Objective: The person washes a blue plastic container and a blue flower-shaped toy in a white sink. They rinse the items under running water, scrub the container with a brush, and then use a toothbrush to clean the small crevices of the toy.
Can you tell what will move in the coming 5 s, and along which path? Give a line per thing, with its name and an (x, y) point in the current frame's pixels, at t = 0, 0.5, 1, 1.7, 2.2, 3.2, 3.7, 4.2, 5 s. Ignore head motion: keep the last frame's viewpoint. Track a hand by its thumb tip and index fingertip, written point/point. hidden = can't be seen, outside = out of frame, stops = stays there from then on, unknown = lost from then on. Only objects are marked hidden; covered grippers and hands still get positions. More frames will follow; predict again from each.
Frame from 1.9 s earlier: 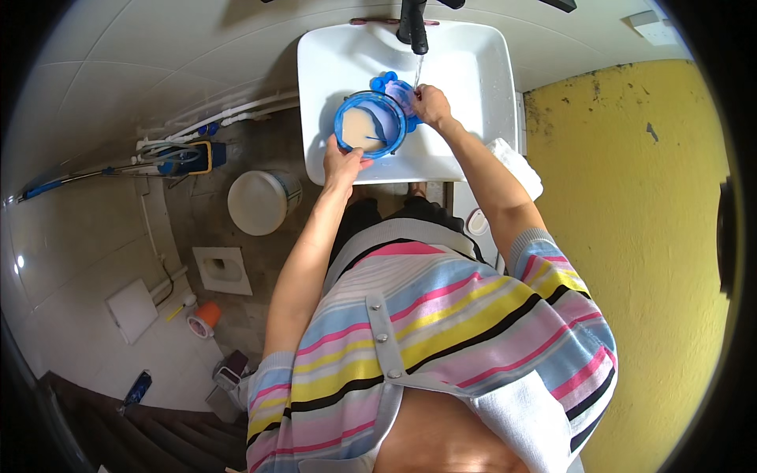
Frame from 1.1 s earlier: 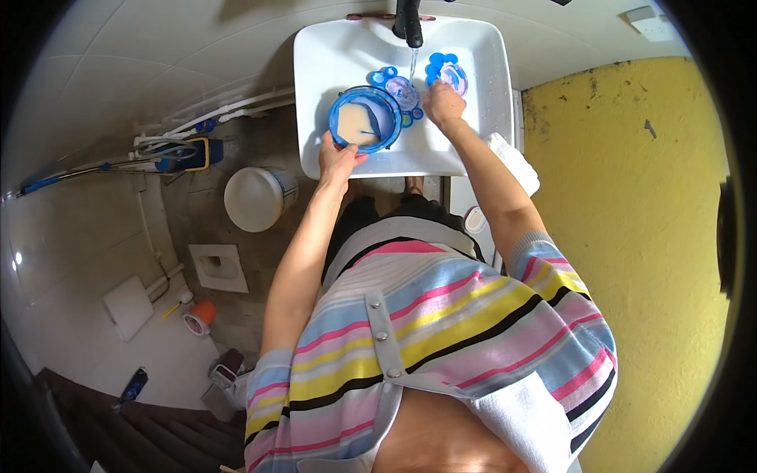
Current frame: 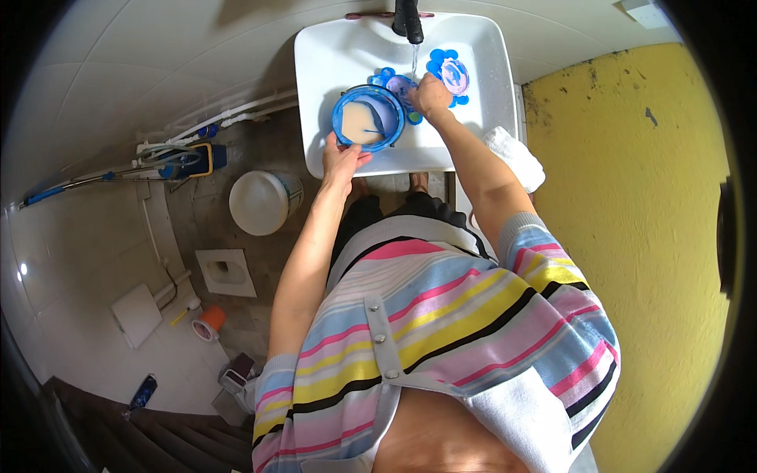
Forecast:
blue flower-shaped paint palette: (399, 91) (444, 80) (438, 90) (432, 111) stops
blue flower-shaped paint palette: hidden (395, 88) (395, 88) (390, 92) (419, 99) (421, 88) stops
left hand: (359, 146)/(345, 130) (358, 145)/(344, 131) (345, 141)/(341, 132) (345, 149)/(338, 140) (346, 150)/(338, 139) (346, 136)/(339, 125) (347, 142)/(336, 132) (355, 130)/(348, 118) (359, 128)/(346, 109)
right hand: (414, 89)/(423, 85) (464, 80)/(470, 76) (450, 94)/(453, 99) (400, 80)/(401, 75) (432, 97)/(432, 102) (375, 119)/(369, 114) (351, 146)/(351, 138) (363, 112)/(368, 115) (378, 114)/(377, 111)

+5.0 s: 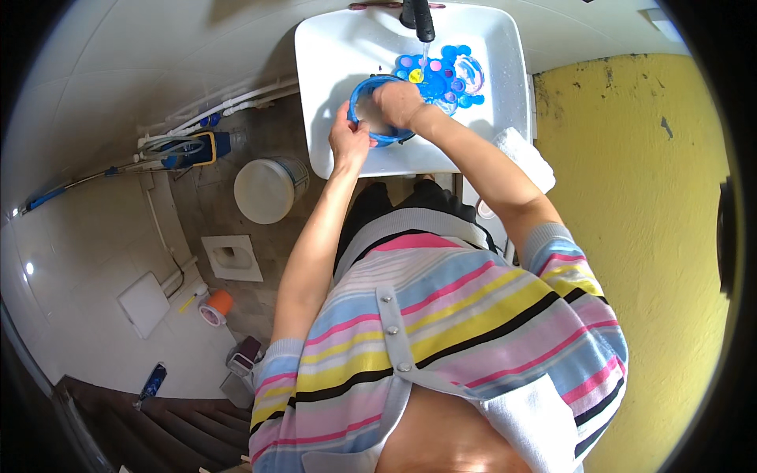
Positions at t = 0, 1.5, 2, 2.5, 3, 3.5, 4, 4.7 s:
blue collapsible bucket: (380, 109) (386, 108) (398, 95) (376, 98) (381, 80) (428, 71) (430, 78) (428, 77)
thin blue paintbrush: hidden (411, 108) (424, 89) (405, 98) (423, 92) (437, 106) (439, 115) (440, 104)
left hand: (364, 124)/(351, 103) (354, 121)/(352, 125) (387, 88)/(382, 88) (364, 84)/(354, 81) (339, 114)/(332, 101) (392, 81)/(393, 90) (415, 101)/(414, 90) (417, 98)/(415, 94)
right hand: (384, 109)/(383, 105) (407, 128)/(411, 118) (416, 103)/(416, 102) (392, 114)/(391, 117) (414, 106)/(415, 98) (444, 121)/(441, 103) (446, 127)/(443, 111) (448, 118)/(445, 106)

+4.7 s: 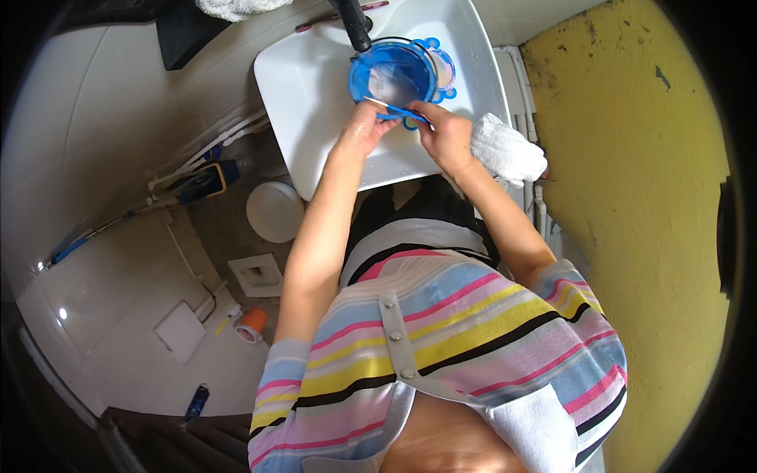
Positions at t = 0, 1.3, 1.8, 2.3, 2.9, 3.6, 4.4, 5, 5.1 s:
blue collapsible bucket: (392, 80) (361, 87) (368, 86) (365, 83) (374, 85) (380, 111) (367, 111) (344, 111) (348, 98)
thin blue paintbrush: (399, 110) (416, 70) (417, 79) (409, 60) (421, 61) (393, 103) (383, 105) (361, 105) (364, 109)
left hand: (387, 104)/(384, 99) (341, 90)/(337, 96) (350, 89)/(349, 95) (350, 90)/(347, 96) (362, 95)/(359, 100) (358, 83)/(358, 96) (348, 109)/(350, 121) (327, 122)/(328, 136) (330, 124)/(331, 136)
right hand: (420, 119)/(413, 107) (408, 84)/(409, 93) (404, 79)/(404, 80) (399, 76)/(400, 74) (411, 77)/(411, 76) (392, 121)/(405, 124) (386, 118)/(388, 126) (382, 119)/(376, 115) (387, 115)/(379, 109)

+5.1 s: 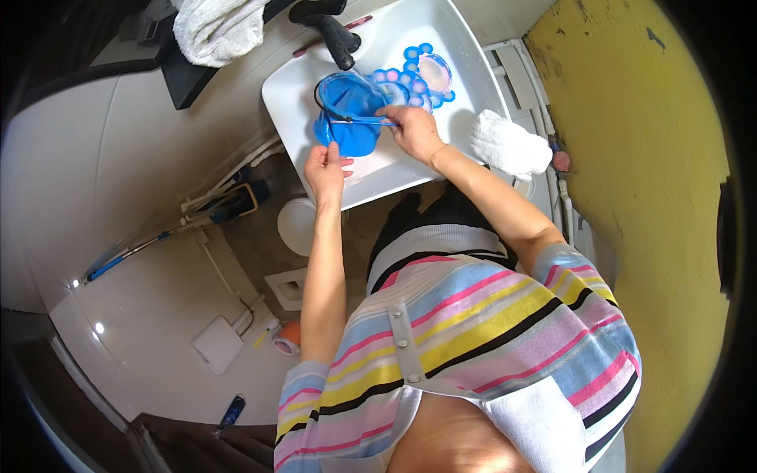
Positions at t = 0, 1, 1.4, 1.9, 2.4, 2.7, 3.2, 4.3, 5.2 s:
blue collapsible bucket: (349, 114) (369, 100) (370, 99) (374, 100) (377, 105) (385, 100) (380, 88) (388, 91) (405, 99)
thin blue paintbrush: (364, 122) (405, 133) hidden hidden hidden hidden hidden hidden hidden
left hand: (335, 140)/(338, 151) (356, 110)/(347, 108) (356, 110)/(350, 108) (365, 114)/(361, 110) (355, 109)/(357, 113) (372, 109)/(377, 113) (357, 94)/(347, 88) (377, 100)/(379, 108) (385, 110)/(382, 108)
right hand: (387, 125)/(379, 120) (414, 122)/(412, 111) (403, 109)/(404, 107) (390, 111)/(388, 109) (402, 108)/(411, 110) (380, 105)/(397, 112) (389, 85)/(394, 87) (407, 74)/(418, 86) (397, 112)/(389, 98)

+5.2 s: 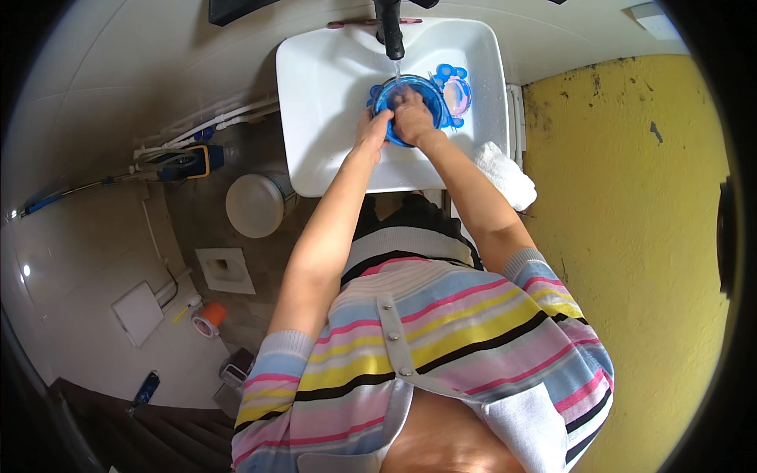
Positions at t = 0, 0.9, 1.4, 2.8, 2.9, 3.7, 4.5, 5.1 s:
blue collapsible bucket: (408, 108) (405, 107) (408, 105) (405, 104) (409, 107) (392, 104) (397, 109) (402, 111)
left hand: (389, 111)/(382, 109) (381, 101)/(388, 111) (359, 113)/(378, 115) (375, 112)/(370, 106) (373, 109)/(371, 107) (362, 105)/(372, 104) stops
right hand: (395, 117)/(392, 102) (402, 128)/(397, 121) (397, 116)/(394, 106) (393, 114)/(389, 108) (396, 109)/(395, 104) (406, 102)/(403, 96) (380, 126)/(370, 120) (393, 130)/(394, 128)

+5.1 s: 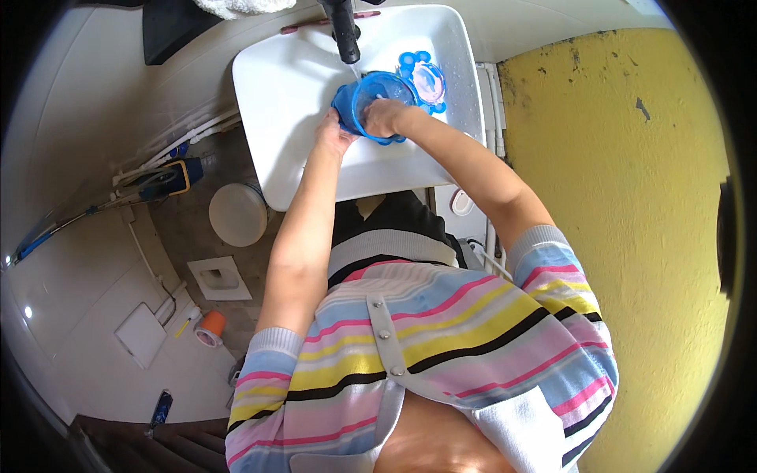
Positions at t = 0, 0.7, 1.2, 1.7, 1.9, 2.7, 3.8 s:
blue collapsible bucket: (374, 106) (374, 92) (333, 121) (357, 100) (360, 100) (382, 99) (366, 109)
left hand: (329, 109)/(345, 104) (336, 104)/(348, 102) (289, 121)/(316, 118) (317, 98)/(320, 95) (335, 96)/(328, 85) (380, 93)/(346, 65) (354, 104)/(346, 90)
right hand: (365, 128)/(367, 125) (362, 91)/(365, 97) (338, 99)/(343, 109) (395, 73)/(383, 85) (389, 78)/(385, 80) (410, 77)/(403, 83) (353, 96)/(391, 85)

